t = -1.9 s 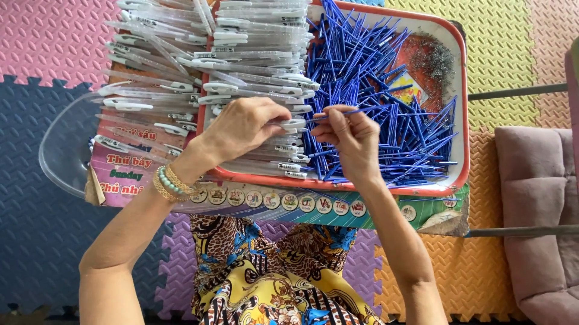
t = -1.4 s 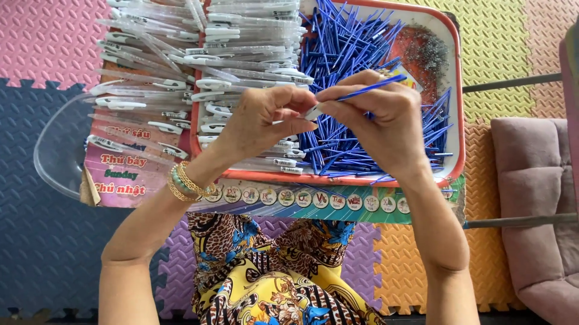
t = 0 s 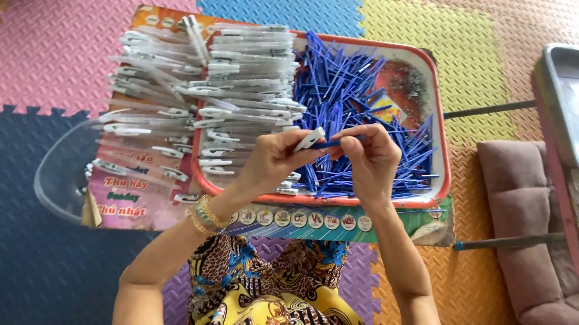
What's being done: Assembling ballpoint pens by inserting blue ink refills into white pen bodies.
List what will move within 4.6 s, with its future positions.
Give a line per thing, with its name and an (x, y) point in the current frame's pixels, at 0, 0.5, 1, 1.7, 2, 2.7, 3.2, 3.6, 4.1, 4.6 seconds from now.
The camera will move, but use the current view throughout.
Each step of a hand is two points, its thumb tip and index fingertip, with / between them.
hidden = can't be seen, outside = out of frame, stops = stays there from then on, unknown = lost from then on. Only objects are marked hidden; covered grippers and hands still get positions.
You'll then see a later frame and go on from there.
dark blue pen plunger: (337, 143) (331, 141) (334, 140) (366, 123) (359, 129) (348, 136) (345, 134) (340, 133) (345, 128) (341, 131)
left hand: (316, 156)/(318, 141) (311, 152)/(317, 140) (309, 148)/(315, 140) (316, 157)/(320, 142) (314, 155)/(319, 138) (311, 155)/(320, 136) (310, 153)/(320, 137) stops
right hand: (344, 137)/(343, 135) (355, 138)/(347, 130) (351, 137)/(340, 134) (372, 123)/(376, 113) (364, 127)/(370, 122) (346, 135)/(350, 129) (340, 132)/(341, 132) (336, 132)/(335, 128) (342, 126)/(342, 121) (331, 133)/(334, 128)

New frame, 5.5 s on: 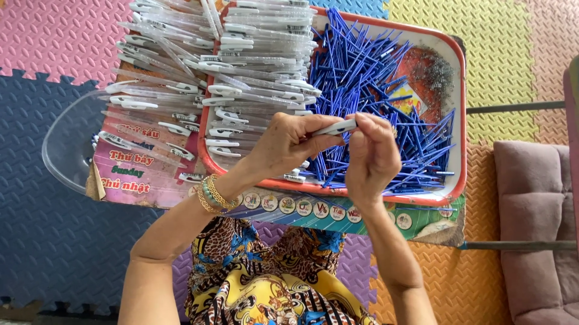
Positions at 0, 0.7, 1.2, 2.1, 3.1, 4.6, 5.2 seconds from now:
clear pen body with white clip: (331, 129) (340, 140) (342, 139) (335, 134) (321, 137) (317, 137) (313, 132)
dark blue pen plunger: hidden hidden hidden hidden (370, 122) (349, 128) (171, 76)
left hand: (335, 138)/(346, 121) (341, 150)/(356, 133) (340, 149)/(353, 132) (339, 145)/(350, 127) (325, 146)/(335, 129) (318, 145)/(329, 129) (313, 142)/(325, 127)
right hand: (357, 130)/(356, 118) (368, 136)/(365, 135) (365, 133)/(365, 130) (355, 134)/(354, 125) (405, 115)/(392, 110) (356, 123)/(357, 114) (343, 138)/(334, 118)

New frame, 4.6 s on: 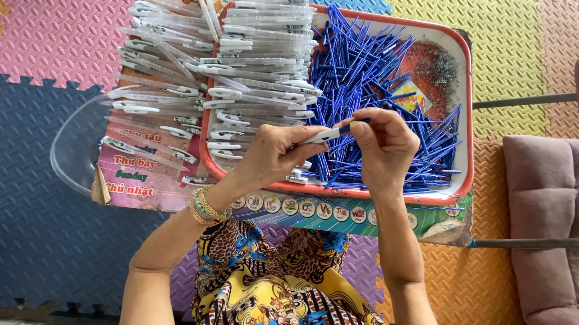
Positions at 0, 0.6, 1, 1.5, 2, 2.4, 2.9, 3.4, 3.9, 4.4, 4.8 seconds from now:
clear pen body with white clip: (317, 137) (312, 133) (51, 75) hidden hidden hidden hidden hidden hidden hidden hidden
dark blue pen plunger: (349, 127) (169, 80) (50, 48) hidden hidden hidden hidden hidden hidden hidden hidden
thin blue ink refill: hidden hidden hidden hidden (440, 110) (446, 115) (457, 126) (433, 127) (415, 129) (406, 140) (393, 152)
clear pen body with white clip: hidden hidden hidden hidden hidden hidden hidden hidden hidden (262, 71) (282, 92)
left hand: (318, 146)/(329, 129) (312, 143)/(325, 127) (67, 84)/(55, 67) (92, 102)/(68, 80) (248, 102)/(253, 83) (357, 117)/(364, 101) (358, 106)/(363, 101) (359, 110)/(366, 105) (293, 104)/(303, 89) (270, 70)/(262, 63) (258, 78)/(257, 70)
right hand: (356, 123)/(357, 113) (342, 138)/(333, 118) (326, 136)/(335, 129) (346, 133)/(346, 131) (437, 123)/(441, 121) (415, 119)/(415, 112) (452, 120)/(453, 118) (438, 127)/(436, 123) (425, 129)/(417, 124) (402, 141)/(407, 136) (387, 149)/(391, 146)

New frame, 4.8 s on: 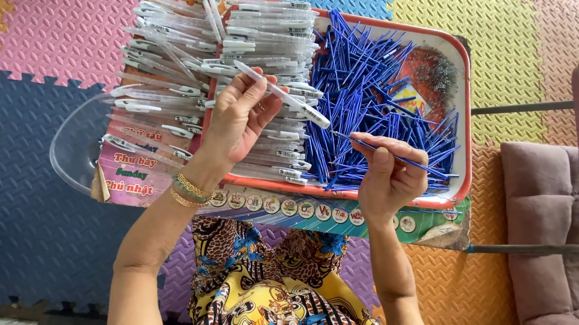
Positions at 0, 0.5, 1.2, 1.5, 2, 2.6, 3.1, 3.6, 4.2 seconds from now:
thin blue ink refill: (391, 154) (383, 144) hidden hidden hidden hidden hidden hidden hidden
clear pen body with white clip: (282, 94) (318, 114) (319, 111) (322, 114) (340, 130) (329, 129) (331, 145) (332, 148) (327, 147)
dark blue pen plunger: hidden hidden hidden hidden (351, 139) (394, 137) (388, 140) (378, 147) (369, 145)
left hand: (259, 80)/(258, 72) (291, 99)/(299, 117) (319, 128)/(330, 103) (321, 130)/(333, 110) (350, 148)/(348, 139) (329, 138)/(340, 125) (326, 155)/(342, 135) (325, 155)/(343, 136) (318, 156)/(336, 137)
right hand: (384, 151)/(388, 149) (367, 132)/(373, 138) (363, 158)/(359, 156) (355, 157)/(358, 148) (356, 145)/(353, 139) (426, 144)/(418, 138) (413, 140)/(407, 136) (389, 144)/(385, 142) (378, 141)/(374, 141)

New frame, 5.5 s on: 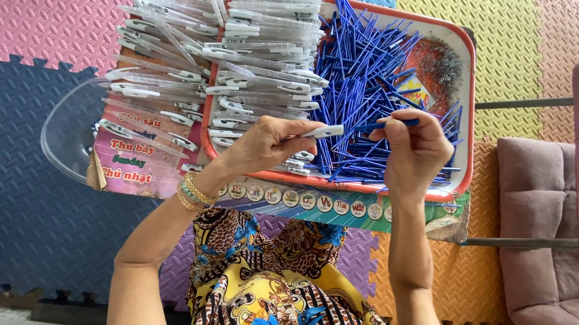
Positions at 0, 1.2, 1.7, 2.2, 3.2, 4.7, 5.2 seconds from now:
clear pen body with white clip: (316, 134) (323, 137) (323, 136) (318, 137) (323, 139) (330, 150) (273, 125)
dark blue pen plunger: (386, 125) (368, 131) (371, 129) (358, 131) (352, 134) (355, 144) (171, 117)
left hand: (309, 141)/(327, 123) (316, 149)/(334, 130) (317, 148)/(335, 130) (313, 147)/(330, 130) (314, 141)/(332, 129) (314, 160)/(332, 153) (270, 134)/(276, 148)
right hand: (392, 119)/(394, 116) (368, 127)/(368, 122) (382, 125)/(380, 115) (363, 127)/(357, 120) (360, 133)/(351, 120) (361, 148)/(358, 141) (382, 125)/(377, 112)

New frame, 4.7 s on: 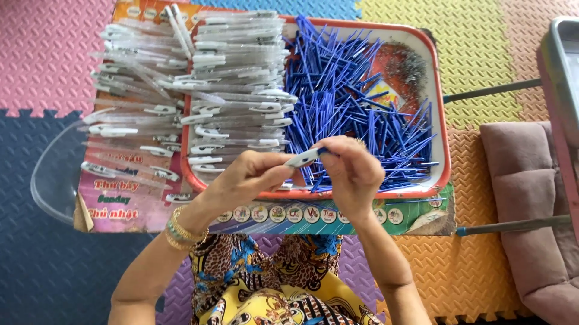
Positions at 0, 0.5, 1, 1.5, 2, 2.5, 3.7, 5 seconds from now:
clear pen body with white clip: (299, 160) (241, 144) (53, 162) hidden hidden hidden hidden hidden
dark blue pen plunger: (322, 151) (152, 148) (49, 146) hidden hidden hidden hidden hidden
thin blue ink refill: hidden hidden hidden (436, 80) (400, 82) hidden (375, 132) (345, 125)
left hand: (286, 172)/(304, 163) (239, 152)/(247, 165) (60, 172)/(57, 160) (47, 142)/(15, 128) (173, 105)/(165, 78) (307, 110)/(311, 88) (313, 121)/(320, 112) (240, 125)/(246, 120)
right hand: (327, 154)/(324, 148) (348, 130)/(340, 118) (390, 107)/(391, 106) (434, 90)/(437, 68) (395, 96)/(405, 99) (385, 93)/(386, 88) (364, 128)/(362, 124) (332, 124)/(329, 120)

